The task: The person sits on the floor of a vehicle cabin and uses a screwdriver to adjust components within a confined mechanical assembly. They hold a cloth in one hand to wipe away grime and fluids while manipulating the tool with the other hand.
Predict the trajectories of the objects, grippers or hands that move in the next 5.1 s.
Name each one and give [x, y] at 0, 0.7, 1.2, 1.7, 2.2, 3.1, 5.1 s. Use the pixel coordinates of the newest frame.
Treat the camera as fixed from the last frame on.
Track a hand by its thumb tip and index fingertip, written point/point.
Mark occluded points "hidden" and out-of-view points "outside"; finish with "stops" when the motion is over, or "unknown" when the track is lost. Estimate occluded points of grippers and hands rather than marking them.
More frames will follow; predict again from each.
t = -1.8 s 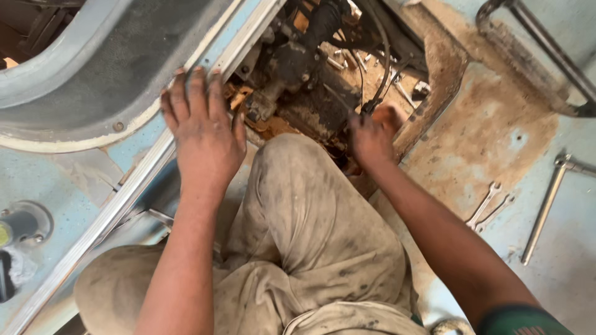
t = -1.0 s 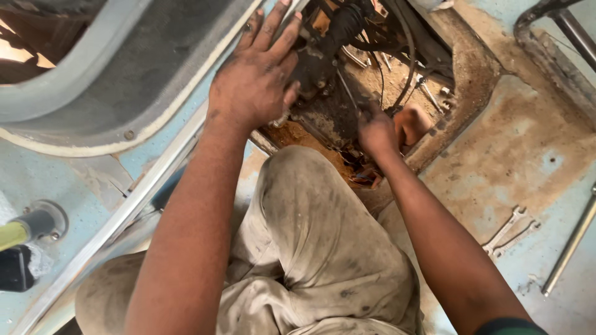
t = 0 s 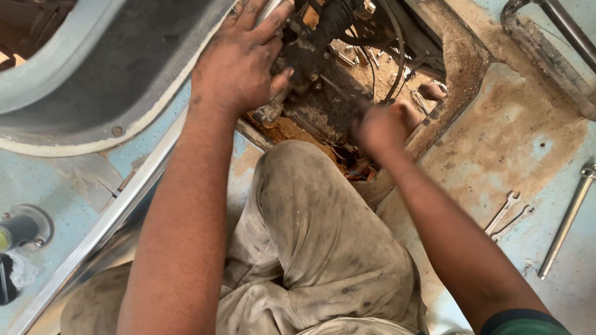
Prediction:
purple-handled screwdriver: [352, 102] [352, 97] [365, 101] [350, 101] [343, 83] [356, 56] [442, 208]
right hand: [368, 126]/[362, 116] [361, 118]/[365, 110] [365, 117]/[365, 107] [352, 126]/[353, 109] [342, 109]/[349, 98] [356, 74]/[349, 61] [534, 225]/[549, 223]

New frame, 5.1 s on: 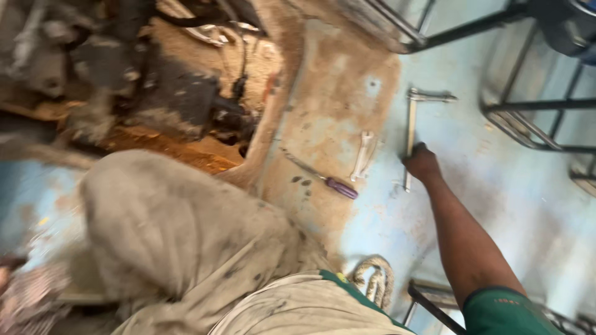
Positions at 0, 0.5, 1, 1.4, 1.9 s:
long steel socket wrench with extension: [412, 130] [381, 57] [213, 102] [223, 102] [228, 95]
red and white striped cloth: hidden [66, 263] [69, 262] [76, 255] [77, 246]
right hand: [409, 158]/[419, 152] [405, 99]/[391, 93] [288, 88]/[279, 89] [278, 64]/[268, 64] [272, 65]/[270, 63]

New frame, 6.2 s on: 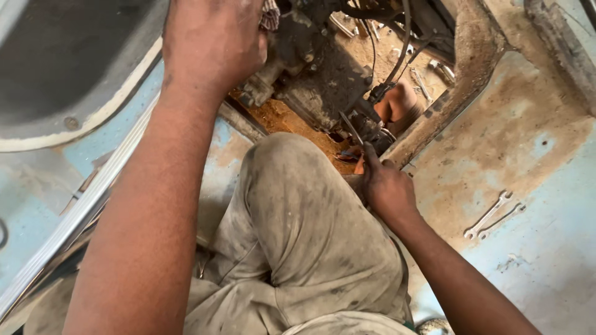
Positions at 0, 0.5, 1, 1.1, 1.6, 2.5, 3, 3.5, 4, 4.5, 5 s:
purple-handled screwdriver: [362, 143] [365, 100] [382, 102] [389, 113] [362, 92] [359, 79] [365, 90] [356, 84] [343, 105] [327, 116] [335, 102]
red and white striped cloth: [269, 15] [266, 14] [263, 13] [266, 18] [270, 14] [271, 11] [273, 22] [271, 28] [270, 19] [272, 19] [274, 13]
right hand: [360, 152]/[364, 127] [364, 131]/[369, 108] [382, 121]/[381, 104] [385, 127]/[386, 109] [368, 113]/[368, 95] [360, 90]/[358, 67] [361, 108]/[363, 77] [360, 102]/[366, 78] [344, 118]/[348, 95] [334, 123]/[330, 114] [332, 100]/[333, 95]

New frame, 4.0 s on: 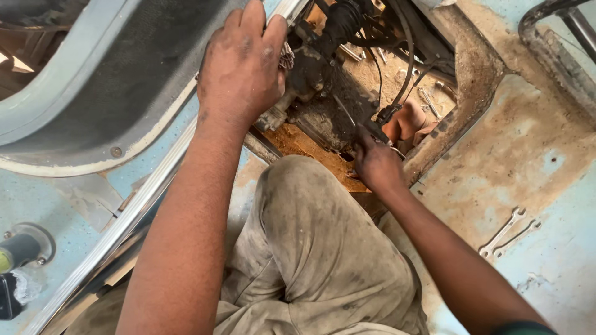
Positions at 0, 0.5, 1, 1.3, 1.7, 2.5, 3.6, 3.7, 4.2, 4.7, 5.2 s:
purple-handled screwdriver: [355, 126] [340, 136] [347, 123] [354, 134] [368, 92] [345, 80] [337, 101] [329, 94] [328, 112] [355, 104] [350, 101]
red and white striped cloth: [286, 57] [287, 56] [289, 52] [287, 54] [286, 56] [291, 65] [286, 54] [289, 50] [290, 54] [294, 41] [293, 44]
left hand: [274, 63]/[273, 34] [278, 66]/[276, 33] [277, 64]/[275, 28] [276, 62]/[275, 29] [279, 65]/[276, 27] [272, 69]/[275, 37] [270, 60]/[275, 21] [270, 56]/[274, 18] [266, 52]/[273, 27] [269, 46]/[284, 12] [268, 48]/[278, 13]
right hand: [356, 137]/[359, 116] [347, 142]/[343, 134] [345, 121]/[345, 116] [360, 142]/[364, 127] [378, 107]/[378, 99] [373, 75]/[362, 65] [353, 114]/[348, 108] [344, 103]/[346, 104] [339, 129]/[337, 114] [368, 121]/[364, 100] [359, 111]/[365, 106]

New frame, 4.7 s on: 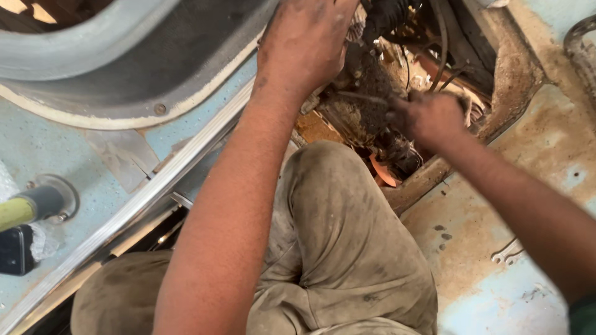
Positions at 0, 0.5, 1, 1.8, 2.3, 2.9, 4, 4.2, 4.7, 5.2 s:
purple-handled screwdriver: [384, 102] [378, 100] [394, 135] [403, 82] [408, 73] hidden hidden [412, 12] [413, 22] [415, 32]
red and white striped cloth: [357, 25] [353, 28] [349, 41] [343, 36] [344, 37] [341, 39] [344, 36] [346, 32] [344, 29] [340, 31]
left hand: [329, 27]/outside [326, 30]/outside [333, 53]/[342, 15] [334, 49]/[337, 17] [332, 56]/[335, 26] [337, 46]/[334, 7] [340, 51]/[339, 10] [341, 49]/[341, 11] [339, 47]/[345, 6] [337, 47]/[342, 6]
right hand: [396, 121]/[393, 99] [386, 110]/[390, 106] [394, 131]/[401, 122] [426, 107]/[413, 89] [400, 90]/[398, 93] [413, 92]/[420, 91] unknown

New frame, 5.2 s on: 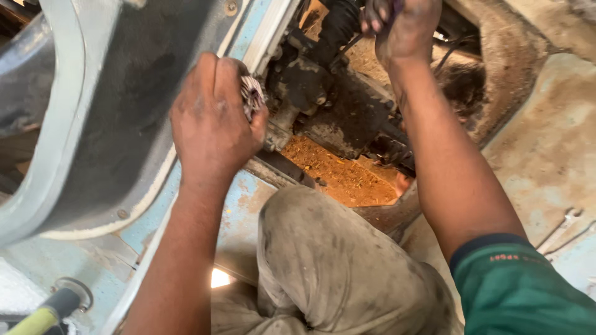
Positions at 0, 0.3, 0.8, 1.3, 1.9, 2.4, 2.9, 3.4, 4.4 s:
purple-handled screwdriver: [367, 31] [419, 60] [370, 97] [355, 116] [352, 99] [358, 111] [355, 119] [343, 88] [369, 68]
red and white striped cloth: [251, 95] [249, 99] [256, 91] [252, 92] [254, 89] [258, 89] [253, 87] [264, 84] [259, 87]
right hand: outside/[385, 4] [423, 10]/[422, 16] [378, 110]/[376, 91] [360, 141]/[361, 121] [359, 122]/[357, 92] [358, 135]/[359, 123] [357, 135]/[360, 117] [360, 111]/[353, 86] [373, 84]/[371, 68]

